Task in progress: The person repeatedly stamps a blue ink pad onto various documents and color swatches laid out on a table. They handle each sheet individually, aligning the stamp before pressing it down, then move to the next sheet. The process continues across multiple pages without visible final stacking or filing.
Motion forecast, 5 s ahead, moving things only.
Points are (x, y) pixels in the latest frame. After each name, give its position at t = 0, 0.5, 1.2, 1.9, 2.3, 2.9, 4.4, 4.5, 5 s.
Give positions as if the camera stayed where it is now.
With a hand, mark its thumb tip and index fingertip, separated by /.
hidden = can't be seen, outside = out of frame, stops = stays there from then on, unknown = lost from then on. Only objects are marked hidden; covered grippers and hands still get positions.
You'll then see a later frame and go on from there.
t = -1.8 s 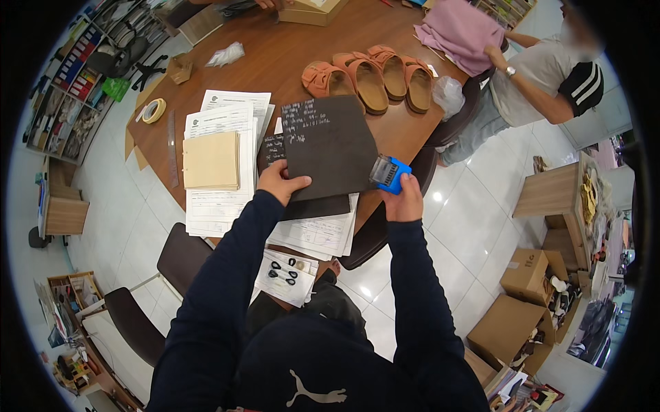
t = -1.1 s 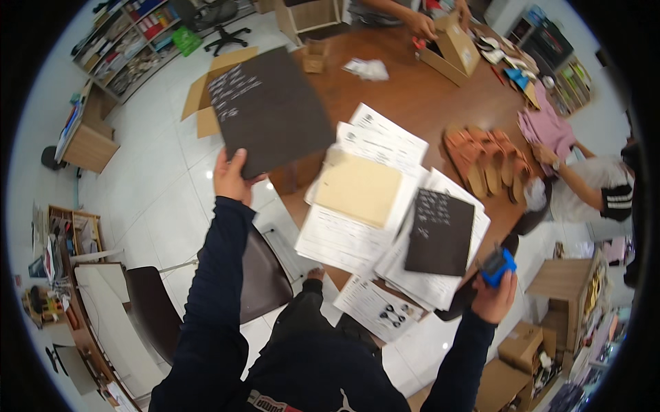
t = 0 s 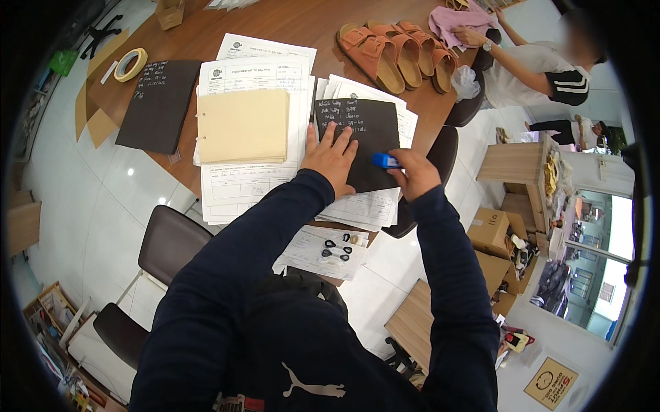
blue date stamp: (387, 161) (428, 165) (406, 193) (409, 193) (402, 164) (363, 189) (380, 156) (378, 155) (371, 152)
dark brown sample sheet with white writing: (358, 143) (364, 146) (347, 117) (150, 103) stops
paper form with green swatches: hidden hidden (360, 195) (360, 195) (372, 155) (373, 156) (355, 153) stops
left hand: (352, 186)/(358, 141) (347, 167)/(338, 132) (312, 157)/(311, 154) (147, 124)/(138, 116) (327, 164)/(315, 156) (327, 156)/(324, 153) (320, 148)/(311, 144) (320, 149)/(312, 143) (315, 148)/(304, 137)
right hand: (392, 170)/(394, 153) (431, 176)/(439, 164) (423, 193)/(403, 175) (415, 197)/(417, 193) (414, 162)/(406, 167) (373, 188)/(374, 174) (385, 163)/(390, 150) (383, 163)/(387, 150) (379, 160)/(380, 155)

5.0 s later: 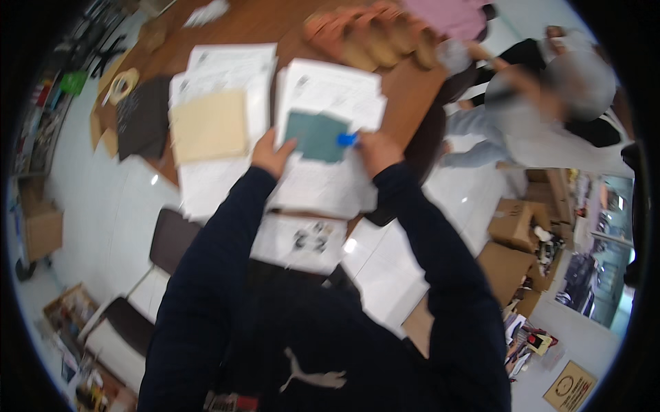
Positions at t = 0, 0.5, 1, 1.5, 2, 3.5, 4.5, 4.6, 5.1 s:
blue date stamp: (349, 139) (349, 134) (430, 191) (383, 184) (351, 191) (351, 139) (383, 160) (377, 154) (350, 131)
paper form with green swatches: (324, 138) (322, 137) (314, 135) (90, 154) (152, 120) (143, 122) stops
paper form with blue swatches: (277, 135) (277, 135) (277, 135) (277, 135) (277, 135) (277, 135) (328, 143) (326, 142) (320, 141)
left hand: (290, 141)/(280, 132) (290, 142)/(279, 133) (271, 138)/(275, 130) (83, 182)/(83, 180) (132, 132)/(132, 129) (310, 177)/(325, 152) (317, 143)/(316, 128) (312, 142)/(311, 128) (307, 144)/(308, 130)
right hand: (358, 146)/(359, 141) (360, 143)/(363, 137) (433, 200)/(437, 194) (387, 186)/(389, 181) (353, 200)/(363, 191) (360, 149)/(364, 136) (384, 172)/(397, 160) (378, 165)/(390, 152) (345, 137)/(364, 136)

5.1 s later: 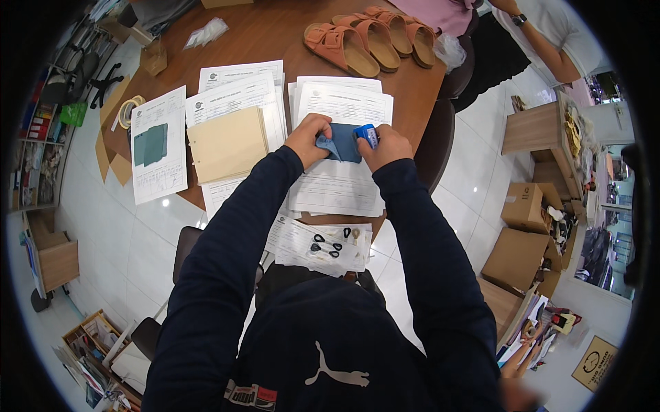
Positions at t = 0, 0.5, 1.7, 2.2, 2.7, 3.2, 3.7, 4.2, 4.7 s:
blue date stamp: (366, 135) (380, 139) (403, 164) (369, 139) (374, 136) (399, 226) (376, 180) (392, 164) (393, 185)
paper form with blue swatches: (340, 147) (338, 147) (340, 146) (340, 146) (340, 146) (340, 146) (338, 144) (352, 141) (362, 153)
left hand: (326, 151)/(325, 138) (326, 150)/(326, 136) (338, 144)/(334, 131) (340, 145)/(337, 132) (339, 146)/(336, 131) (329, 130)/(313, 109) (304, 168)/(292, 166) (312, 163)/(296, 152) (332, 179)/(318, 170)
right hand: (362, 141)/(379, 139) (378, 143)/(390, 137) (406, 172)/(416, 159) (376, 147)/(378, 132) (381, 142)/(386, 128) (402, 233)/(406, 225) (381, 178)/(382, 182) (399, 164)/(397, 163) (397, 184)/(397, 188)

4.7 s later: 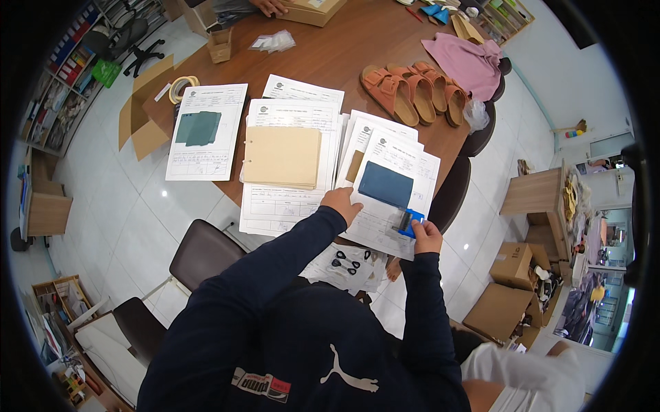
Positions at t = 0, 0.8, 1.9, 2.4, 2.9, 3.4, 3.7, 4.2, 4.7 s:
blue date stamp: (410, 222) (437, 218) (405, 207) (422, 213) (417, 249) (424, 261) (419, 255) (419, 260) (438, 267)
paper form with blue swatches: (390, 190) (271, 93) (196, 129) stops
left hand: (362, 206)/(350, 196) (231, 135)/(230, 136) (368, 256)/(380, 235) (368, 248)/(380, 227) (377, 212)/(380, 195) (339, 174)/(336, 174) (325, 180)/(322, 181) (390, 215)/(376, 208) (411, 243)/(414, 230)
right hand: (414, 222)/(412, 226) (450, 225)/(443, 207) (406, 216)/(413, 202) (423, 220)/(433, 213) (420, 254)/(425, 250) (428, 265)/(431, 262) (424, 261)/(428, 256) (424, 266)/(428, 262) (442, 271)/(445, 268)

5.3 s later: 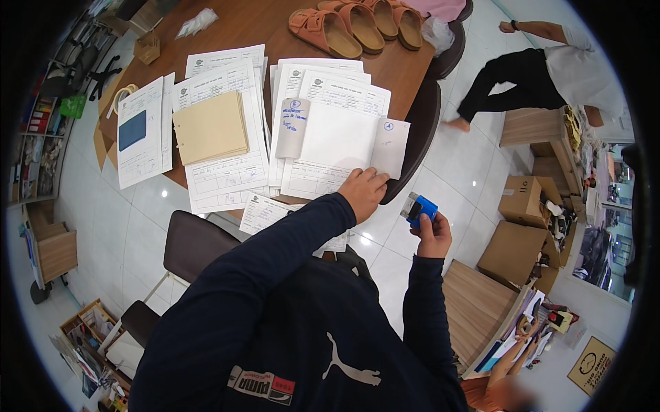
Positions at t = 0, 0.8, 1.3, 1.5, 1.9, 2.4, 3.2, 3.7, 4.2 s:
blue date stamp: (419, 210) (421, 208) (408, 202) (396, 200) (364, 196) (364, 186) (342, 167) (332, 168) (328, 167)
left hand: (371, 208)/(384, 185) (358, 185)/(363, 158) (307, 176)/(299, 157) (319, 191)/(320, 181) (285, 174)/(283, 167) (295, 166)/(288, 164) stops
right hand: (424, 215)/(428, 211) (428, 212)/(431, 208) (413, 208)/(417, 203) (402, 206)/(409, 200) (365, 205)/(376, 196) (366, 195)/(380, 182) (347, 177)/(350, 161) (332, 176)/(346, 167) (324, 173)/(342, 169)

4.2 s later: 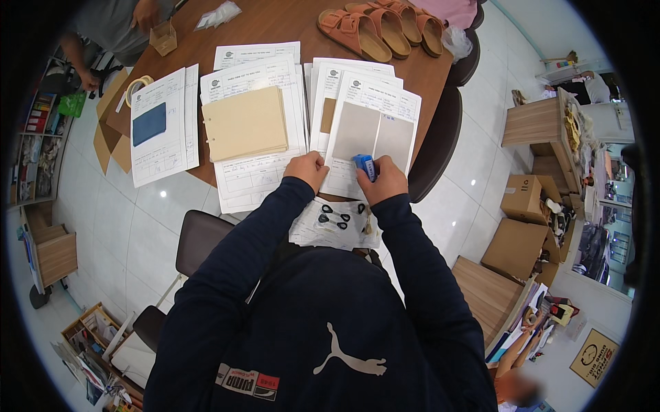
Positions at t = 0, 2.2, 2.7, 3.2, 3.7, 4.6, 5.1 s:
blue date stamp: (364, 167) (360, 173) (399, 175) (396, 173) (426, 170) (452, 177) (406, 164)
right hand: (361, 172)/(377, 169) (362, 182)/(370, 168) (409, 176)/(389, 166) (407, 177)/(387, 162) (434, 176)/(419, 158) (459, 183)/(448, 163) (417, 168)/(395, 154)

